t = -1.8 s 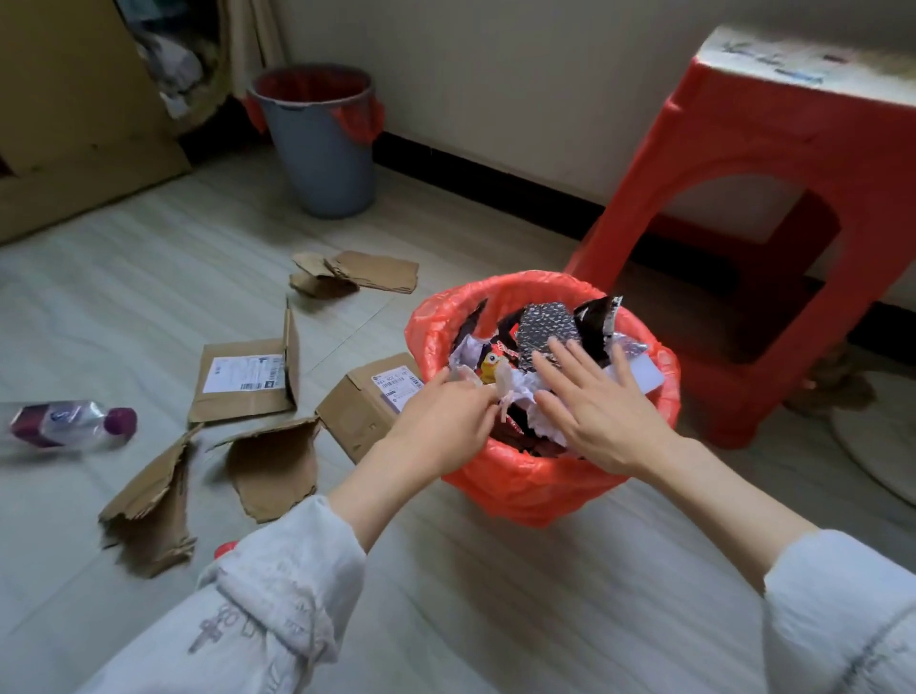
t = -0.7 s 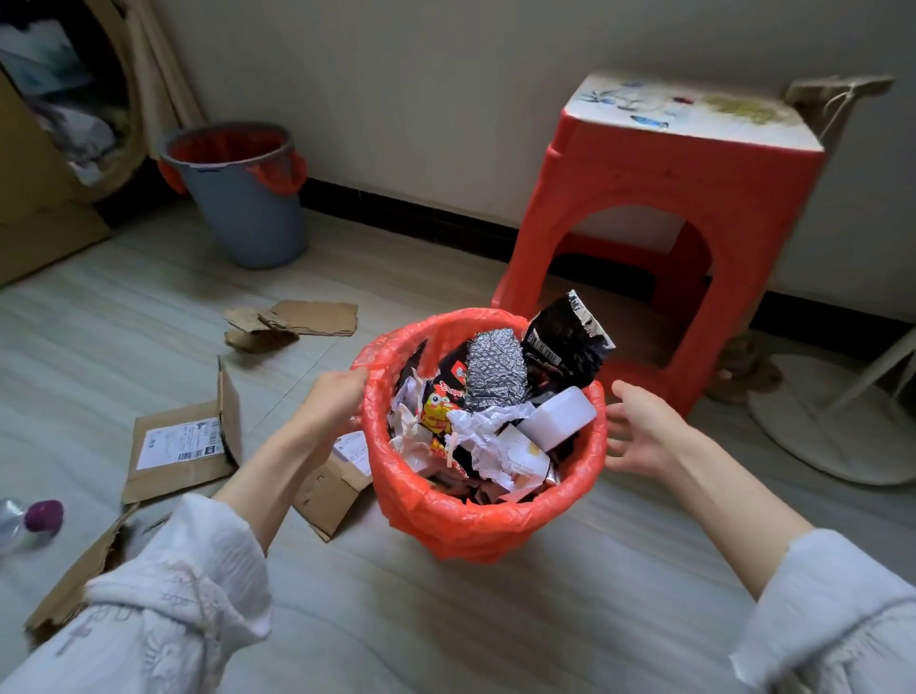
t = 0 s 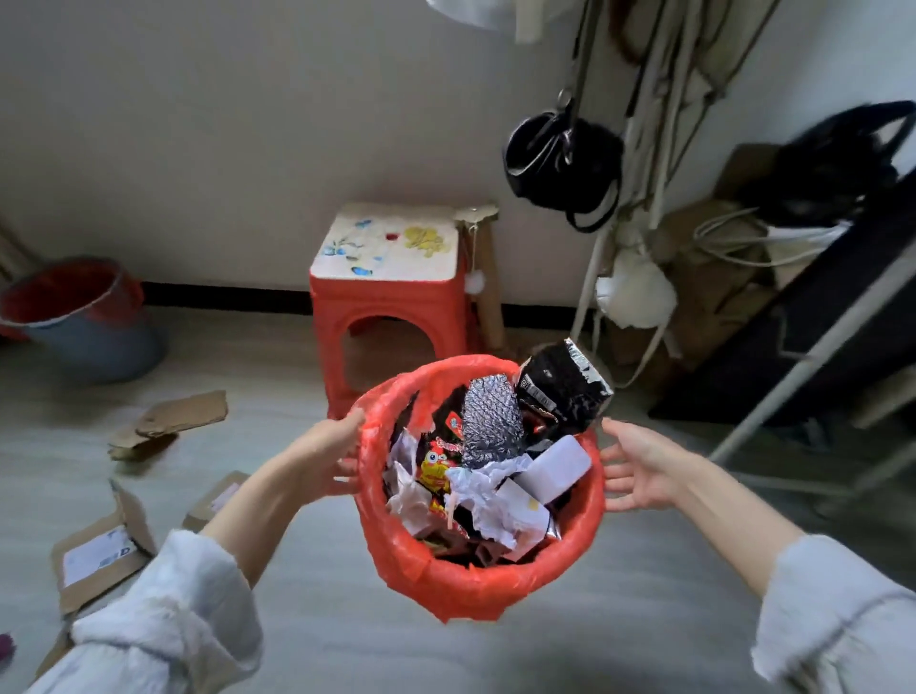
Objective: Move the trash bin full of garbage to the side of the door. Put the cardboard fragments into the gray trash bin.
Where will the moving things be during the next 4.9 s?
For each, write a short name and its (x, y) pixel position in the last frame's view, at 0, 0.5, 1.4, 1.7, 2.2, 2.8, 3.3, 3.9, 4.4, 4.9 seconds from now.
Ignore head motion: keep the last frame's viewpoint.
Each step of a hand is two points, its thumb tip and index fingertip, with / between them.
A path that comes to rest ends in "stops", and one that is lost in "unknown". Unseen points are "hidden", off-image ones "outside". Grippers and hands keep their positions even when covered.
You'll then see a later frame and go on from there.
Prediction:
red-lined trash bin full of garbage: (479, 484) outside hidden hidden hidden outside outside outside outside hidden
left hand: (372, 400)/(383, 443) outside unknown

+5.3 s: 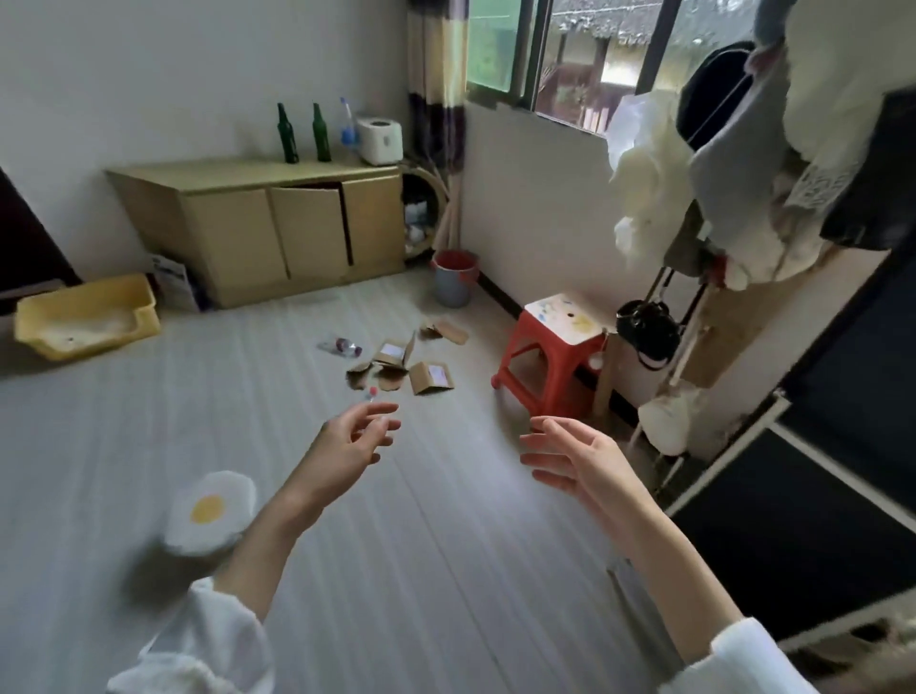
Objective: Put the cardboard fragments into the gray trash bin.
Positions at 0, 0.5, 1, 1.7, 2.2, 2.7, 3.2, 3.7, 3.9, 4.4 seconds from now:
left hand: (383, 413)/(401, 403) (323, 254)/(336, 249) (252, 205)/(261, 202) (249, 148)/(257, 148) (296, 141)/(302, 141) (351, 149)/(354, 151) (414, 209)/(417, 214) (433, 300)/(442, 304) (435, 319)/(444, 323) (419, 319)/(436, 323)
right hand: (542, 418)/(526, 421) (427, 240)/(419, 247) (331, 188)/(325, 194) (308, 148)/(304, 153) (341, 144)/(338, 147) (376, 158)/(373, 158) (432, 225)/(431, 227) (429, 309)/(435, 313) (414, 329)/(424, 331) (429, 331)/(445, 341)

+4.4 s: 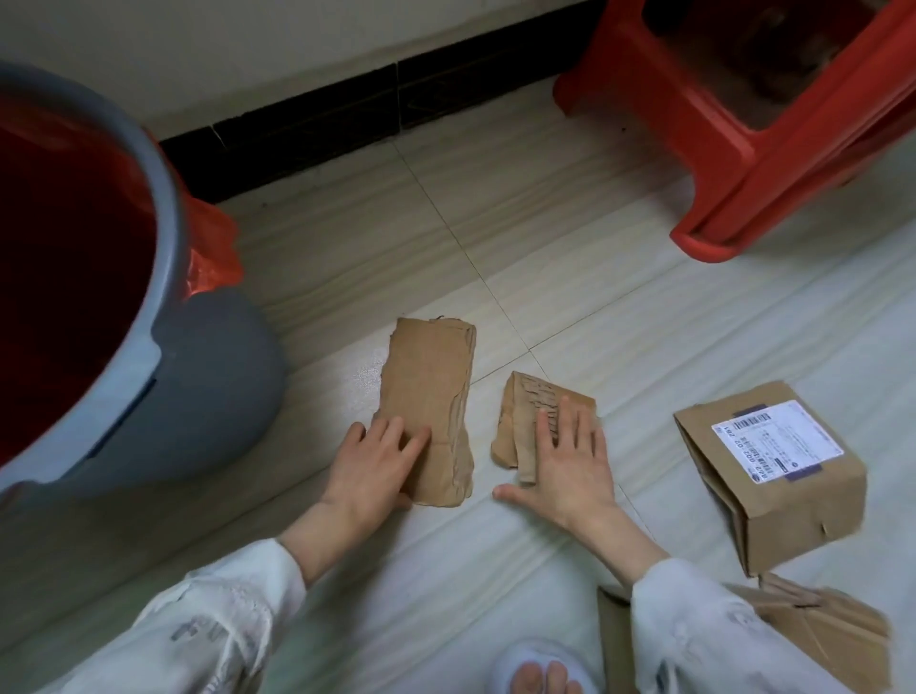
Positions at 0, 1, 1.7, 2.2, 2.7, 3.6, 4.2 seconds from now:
long flat cardboard strip: (428, 408) (437, 396) (457, 41) outside outside (130, 112) hidden
small folded cardboard scrap: (544, 422) (490, 448) (531, 208) outside (46, 355) hidden hidden
left hand: (392, 551)/(407, 453) (400, 450)/(393, 427) (307, 105)/(328, 62) outside outside (143, 250)/(100, 163) (465, 438)/(525, 396)
right hand: (493, 482)/(543, 405) (470, 503)/(456, 503) (601, 194)/(574, 173) outside outside (316, 160)/(277, 131) (653, 452)/(684, 396)

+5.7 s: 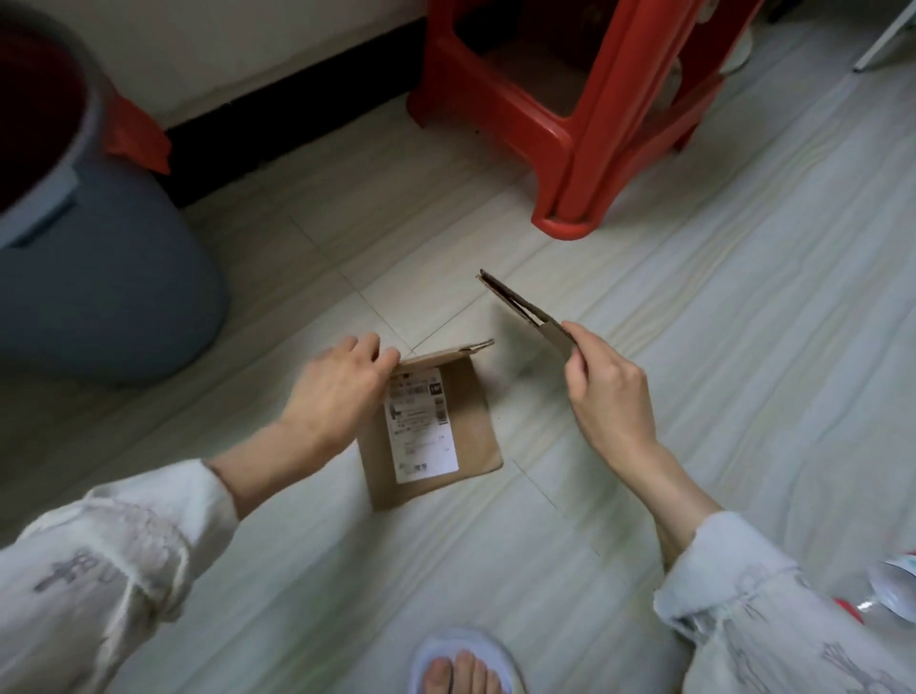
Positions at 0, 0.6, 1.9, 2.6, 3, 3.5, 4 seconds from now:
folded cardboard with label and purple tape: (530, 312) (493, 382) (353, 174) outside outside outside outside
folded cardboard with white shipping label: (426, 422) (381, 504) (120, 134) outside outside outside outside
left hand: (389, 373)/(391, 354) (386, 497)/(361, 481) (98, 182)/(54, 104) outside outside outside outside
right hand: (577, 349)/(565, 325) (493, 442)/(496, 413) (420, 174)/(412, 181) (135, 17)/outside outside outside outside

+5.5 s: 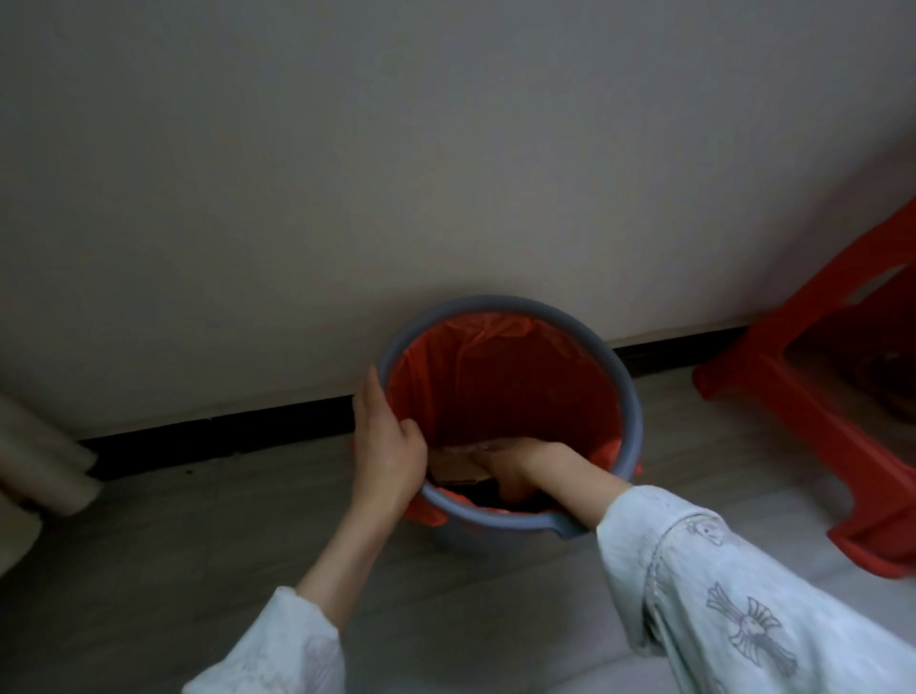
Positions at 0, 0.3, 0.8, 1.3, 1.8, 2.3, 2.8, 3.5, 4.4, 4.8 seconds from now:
gray trash bin with red liner: (508, 422) (499, 419) (444, 422) (444, 422) (444, 422) (444, 422) (444, 422) (444, 422) (483, 418) (548, 482)
folded cardboard with label and purple tape: (461, 462) (457, 442) hidden hidden hidden hidden hidden hidden hidden hidden
torn folded cardboard with rounded flap: hidden hidden hidden outside outside outside outside (596, 339) (499, 390) (499, 390)
torn folded triangular cardboard: hidden hidden hidden outside outside outside outside (819, 514) (591, 369) (602, 324)
left hand: (397, 418)/(368, 361) (399, 408)/(370, 354) (537, 430)/(540, 369) outside outside outside outside (535, 367)/(524, 325) (402, 398)/(392, 340) (443, 434)/(459, 375)
right hand: (492, 494)/(470, 453) (493, 452)/(480, 425) (643, 473)/(619, 430) outside outside outside outside (906, 530)/outside (633, 369)/(625, 359) (630, 326)/(619, 316)

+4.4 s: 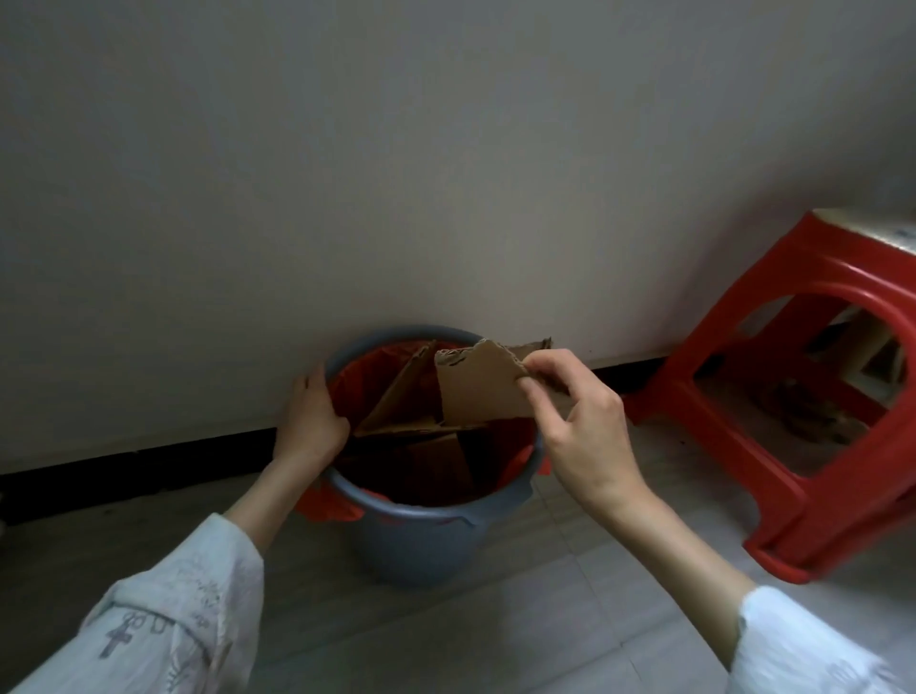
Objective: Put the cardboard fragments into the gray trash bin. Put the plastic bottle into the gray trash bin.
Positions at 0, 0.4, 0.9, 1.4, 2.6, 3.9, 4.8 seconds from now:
gray trash bin with red liner: (426, 451) (486, 511) (511, 529) (522, 540) outside stops
torn folded triangular cardboard: (487, 381) (488, 339) (498, 462) (515, 512) (612, 579) hidden hidden
left hand: (330, 422)/(323, 367) (365, 453)/(384, 397) (384, 469)/(395, 408) (382, 478)/(394, 414) (820, 657)/(813, 609) outside outside
right hand: (521, 379)/(514, 371) (513, 341)/(505, 333) (502, 500)/(484, 492) (475, 521)/(459, 517) outside outside outside

